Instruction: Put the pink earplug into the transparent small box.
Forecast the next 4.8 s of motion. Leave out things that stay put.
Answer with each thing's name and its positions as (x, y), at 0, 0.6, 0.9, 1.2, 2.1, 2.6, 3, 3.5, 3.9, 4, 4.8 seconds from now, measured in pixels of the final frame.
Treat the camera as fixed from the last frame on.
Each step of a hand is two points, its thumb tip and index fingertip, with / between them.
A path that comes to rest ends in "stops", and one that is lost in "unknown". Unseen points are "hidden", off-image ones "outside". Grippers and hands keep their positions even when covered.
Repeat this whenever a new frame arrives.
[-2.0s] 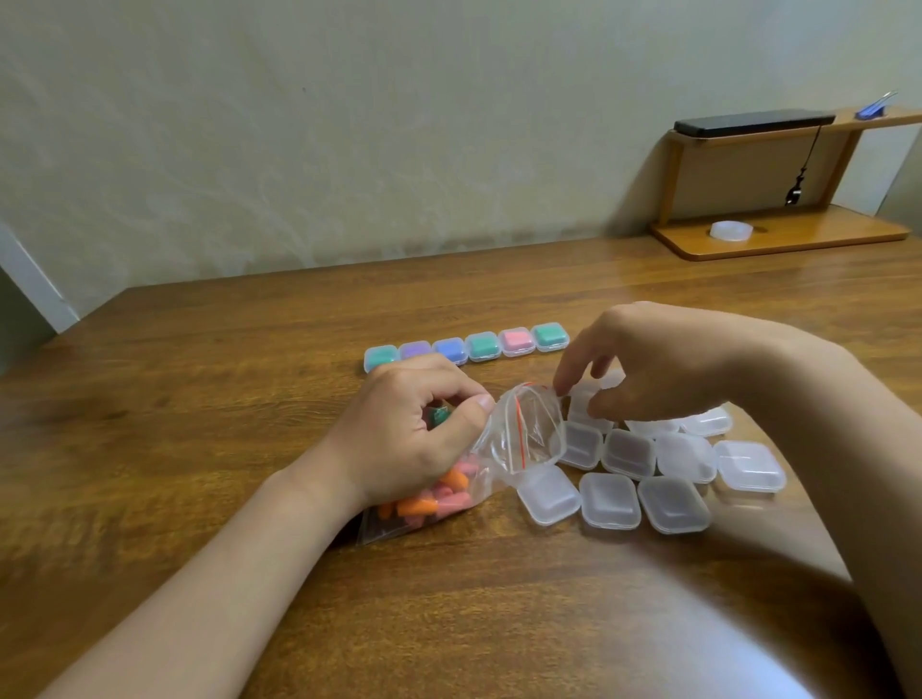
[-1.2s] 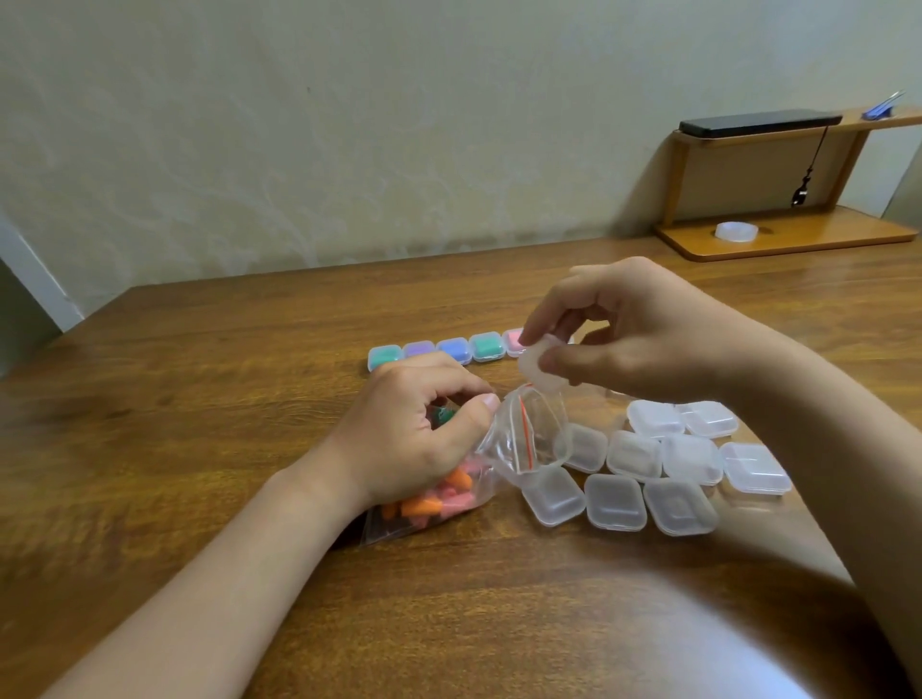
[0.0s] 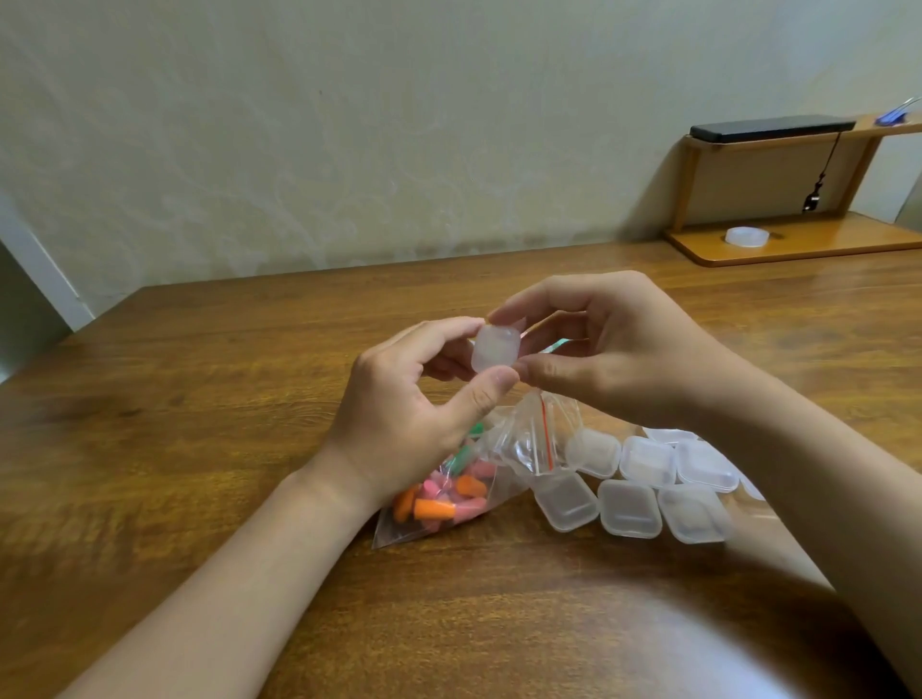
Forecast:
small transparent hinged box: (496, 349) (493, 352) (488, 353) (487, 348) (463, 354) (464, 355) (455, 348) (460, 350) (459, 350) (459, 349) (488, 366)
pink foam earplug: hidden hidden hidden hidden hidden hidden hidden (490, 454) (535, 416) (547, 403) (493, 379)
left hand: (508, 365)/(493, 312) (495, 372)/(483, 315) (491, 371)/(482, 321) (445, 324)/(455, 298) (432, 339)/(437, 291) (432, 341)/(435, 297) (425, 334)/(423, 290) (428, 338)/(428, 291) (429, 339)/(432, 291) (430, 337)/(431, 289) (475, 355)/(483, 296)
right hand: (520, 369)/(494, 324) (512, 370)/(484, 320) (513, 373)/(479, 329) (518, 361)/(485, 330) (524, 439)/(504, 442) (511, 424)/(554, 457) (502, 445)/(533, 455) (488, 453)/(513, 452) (540, 410)/(522, 406) (546, 402)/(536, 397) (506, 378)/(501, 375)

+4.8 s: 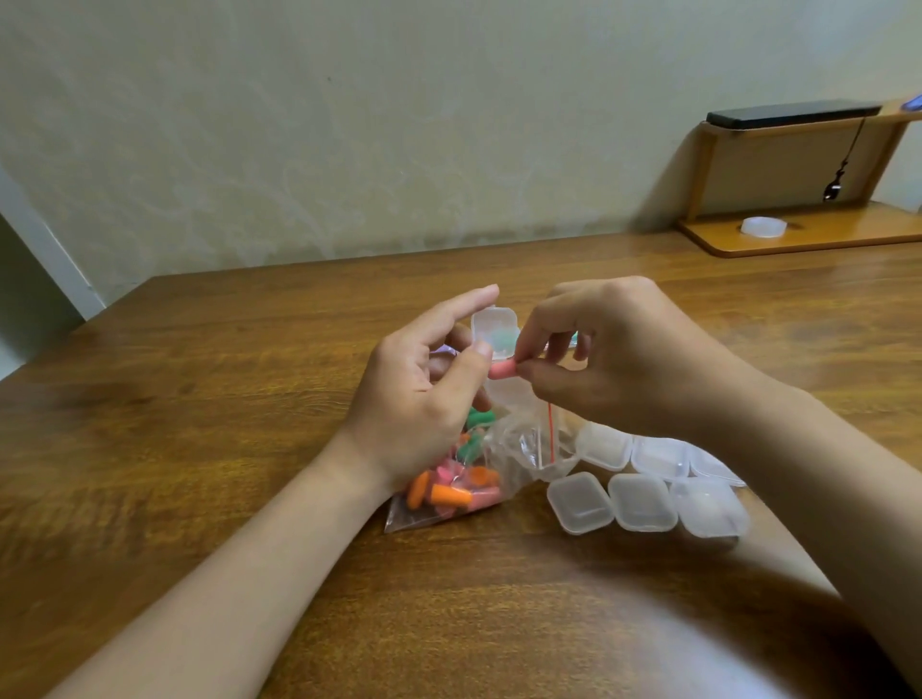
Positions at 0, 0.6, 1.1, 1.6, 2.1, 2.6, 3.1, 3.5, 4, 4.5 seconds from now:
small transparent hinged box: (498, 356) (482, 352) (470, 350) (465, 348) (466, 348) (465, 348) (462, 347) (459, 344) (475, 343) (479, 344)
pink foam earplug: (503, 369) (492, 364) (480, 359) (478, 357) (478, 357) (479, 357) (477, 355) (473, 353) (488, 351) (491, 351)
pink foam earplug: hidden hidden hidden hidden hidden hidden (496, 458) (522, 417) (533, 320) (496, 367)
clear zip bag of colored earplugs: (478, 461) (478, 461) (467, 465) (464, 465) (458, 469) (450, 473) (472, 457) (477, 442) (487, 449) (487, 449)
left hand: (484, 344)/(493, 285) (485, 357)/(477, 285) (467, 353)/(460, 285) (463, 350)/(453, 284) (468, 350)/(453, 283) (465, 349)/(453, 282) (466, 348)/(455, 281) (459, 347)/(449, 279) (484, 344)/(463, 277) (481, 337)/(477, 298)
right hand: (517, 368)/(511, 365) (569, 406)/(569, 399) (510, 428)/(543, 447) (490, 462)/(537, 474) (501, 482)/(532, 482) (464, 502)/(496, 483) (490, 471)/(519, 445) (553, 408)/(528, 405) (551, 322)/(538, 317) (517, 366)/(500, 364)

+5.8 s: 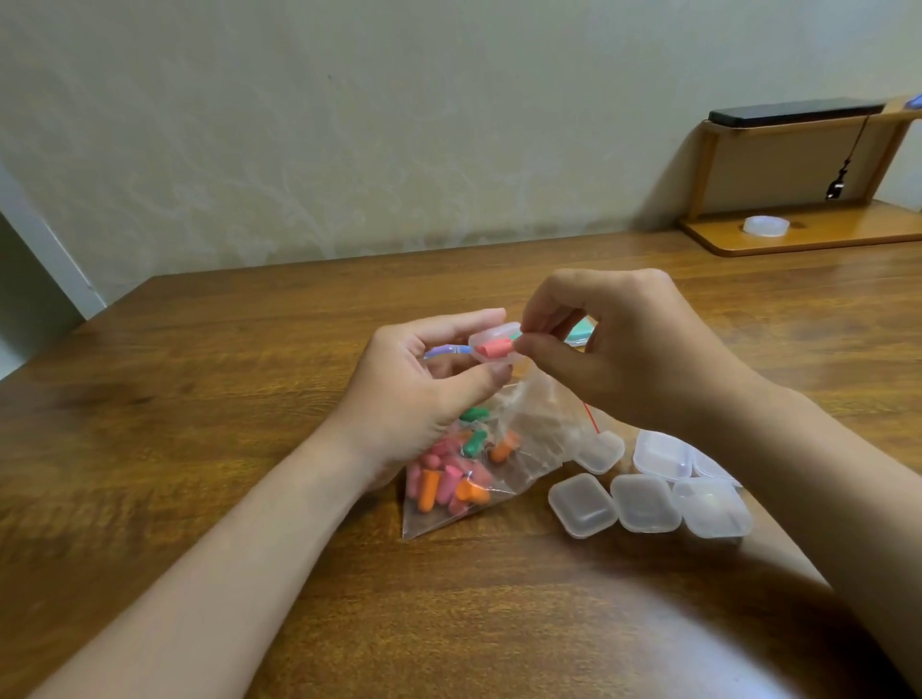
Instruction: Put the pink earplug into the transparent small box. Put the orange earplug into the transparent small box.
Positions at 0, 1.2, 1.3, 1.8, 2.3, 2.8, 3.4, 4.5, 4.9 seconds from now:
small transparent hinged box: (496, 347) (494, 346) (490, 344) (395, 362) (401, 376) (404, 373) (409, 368) hidden hidden
small transparent hinged box: hidden hidden hidden hidden hidden hidden (649, 383) (627, 349) (545, 318)
pink foam earplug: (493, 344) hidden hidden (396, 358) hidden hidden hidden hidden hidden
pink foam earplug: (497, 350) hidden hidden (395, 365) hidden hidden hidden hidden hidden
left hand: (507, 375)/(502, 314) (502, 356)/(489, 337) (498, 349)/(483, 335) (396, 374)/(402, 352) (400, 389)/(406, 369) (402, 380)/(409, 361) (441, 348)/(452, 341) (524, 364)/(530, 354) (536, 339)/(528, 303)
right hand: (519, 342)/(517, 330) (502, 354)/(500, 330) (500, 350)/(503, 327) (522, 344)/(510, 338) (517, 351)/(502, 340) (517, 355)/(501, 344) (600, 306)/(559, 297) (603, 345)/(592, 322) (546, 306)/(543, 292)

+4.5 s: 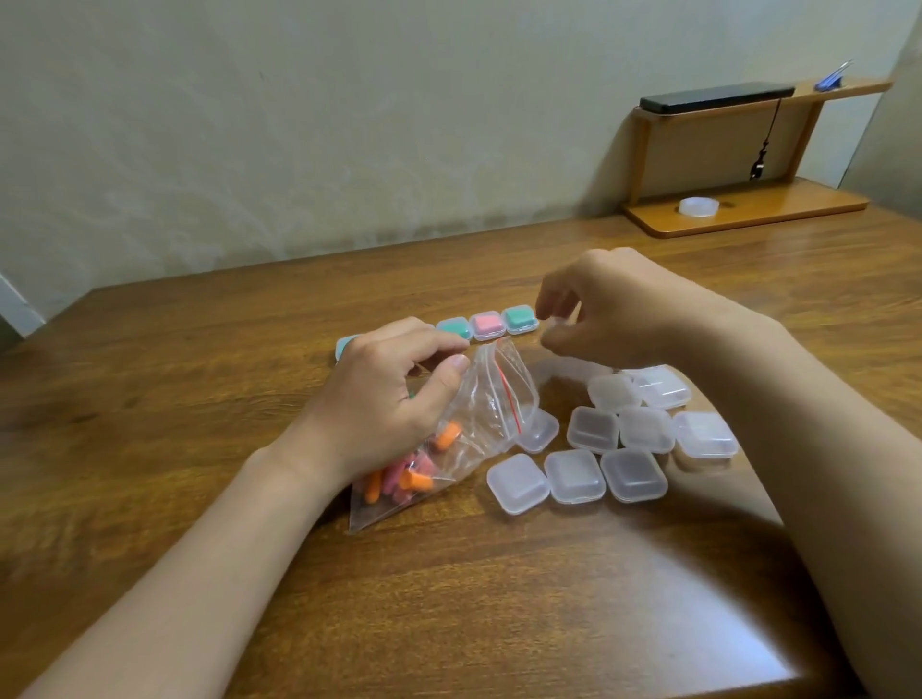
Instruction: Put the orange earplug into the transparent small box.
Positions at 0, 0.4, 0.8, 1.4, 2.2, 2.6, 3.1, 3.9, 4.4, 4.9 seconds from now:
small transparent hinged box: (556, 334) (464, 311) (452, 317) (458, 315) (425, 325) (420, 331) stops
orange foam earplug: hidden hidden hidden hidden (449, 430) (449, 430) (445, 430) (441, 445) (456, 403) (486, 347)
clear zip bag of colored earplugs: (445, 437) (445, 437) (445, 437) (445, 437) (445, 437) (435, 441) (431, 446) (424, 447) (432, 430) (436, 427)
left hand: (458, 355)/(468, 344) (464, 330)/(459, 297) (454, 331)/(452, 287) (457, 328)/(456, 296) (392, 314)/(402, 286) (403, 326)/(397, 284) (411, 331)/(411, 294) (399, 329)/(396, 290) (394, 328)/(390, 286) (399, 332)/(398, 290)
right hand: (539, 331)/(529, 309) (471, 298)/(471, 285) (460, 318)/(454, 297) (469, 325)/(449, 297) (501, 319)/(496, 312) (490, 397)/(487, 413) (486, 391)/(465, 409) (472, 414)/(459, 419) (481, 382)/(474, 388) (499, 340)/(486, 330)

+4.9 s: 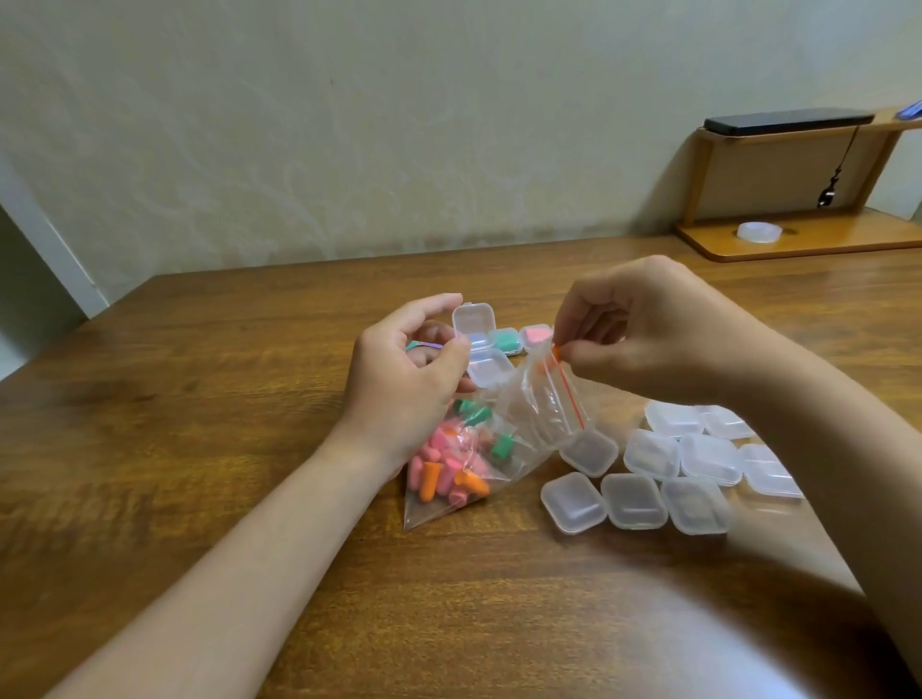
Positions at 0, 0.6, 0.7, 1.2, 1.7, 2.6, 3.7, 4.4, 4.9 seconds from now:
small transparent hinged box: (481, 344) (497, 354) (498, 356) (502, 348) (487, 353) (482, 350) (474, 344) stops
orange foam earplug: (549, 360) (511, 356) (507, 357) (499, 359) (493, 361) (490, 357) (481, 351) stops
clear zip bag of colored earplugs: (490, 437) (490, 447) (490, 447) (490, 447) (490, 447) (475, 451) (453, 463) (449, 469) (443, 470)
left hand: (457, 338)/(459, 297) (490, 345)/(485, 314) (488, 349)/(488, 319) (498, 354)/(493, 318) (487, 365)/(484, 330) (481, 354)/(476, 327) (479, 347)/(466, 318) stops
right hand: (561, 354)/(549, 343) (518, 354)/(499, 339) (519, 358)/(497, 335) (510, 363)/(497, 327) (584, 373)/(572, 361) (490, 453)/(515, 452) (467, 462)/(476, 477) (453, 474)/(496, 481) (441, 486)/(490, 483)

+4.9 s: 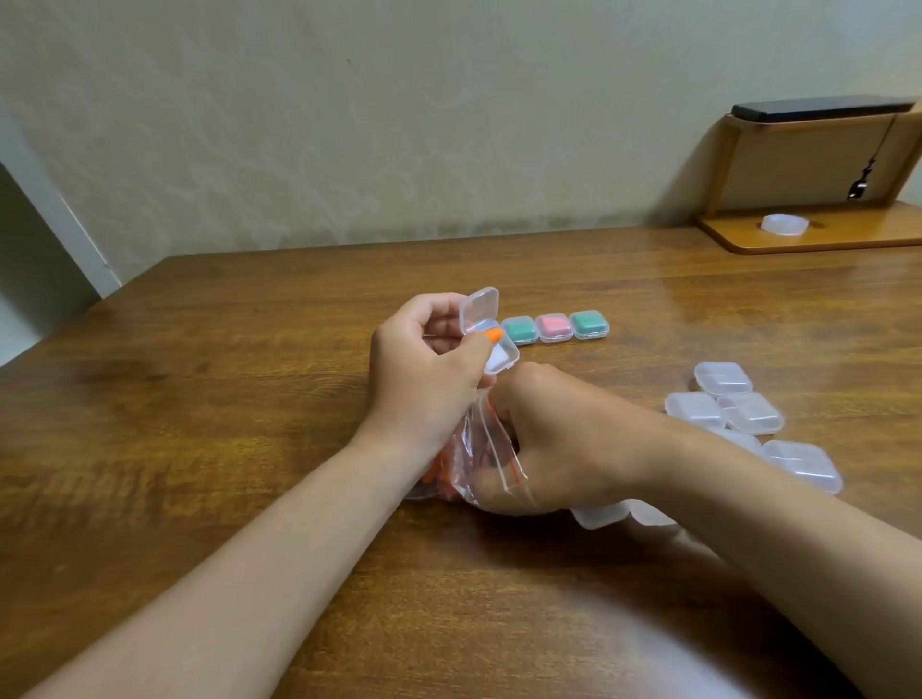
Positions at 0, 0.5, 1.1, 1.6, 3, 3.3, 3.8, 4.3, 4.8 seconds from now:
small transparent hinged box: (488, 331) (484, 331) (476, 334) (480, 326) (518, 312) (516, 312) (513, 314) (514, 324) (502, 337)
orange foam earplug: (493, 334) (490, 333) (485, 338) (483, 330) (510, 319) (508, 319) hidden hidden hidden
orange foam earplug: hidden hidden (512, 420) (591, 300) (522, 321) (520, 321) hidden hidden hidden
clear zip bag of colored earplugs: (461, 457) (462, 458) (499, 420) (507, 431) stops
left hand: (491, 333)/(486, 307) (490, 333)/(479, 305) (477, 332)/(474, 312) (478, 328)/(471, 306) (528, 356)/(510, 288) (521, 348)/(504, 283) (503, 316)/(507, 291) (505, 330)/(509, 304) (488, 338)/(493, 310)
right hand: (457, 473)/(507, 472) (456, 469)/(512, 455) (527, 418)/(521, 406) (591, 291)/(574, 284) (527, 303)/(538, 311) (530, 302)/(537, 311) (526, 326)/(513, 296) (519, 330)/(508, 310) (513, 337)/(500, 320)

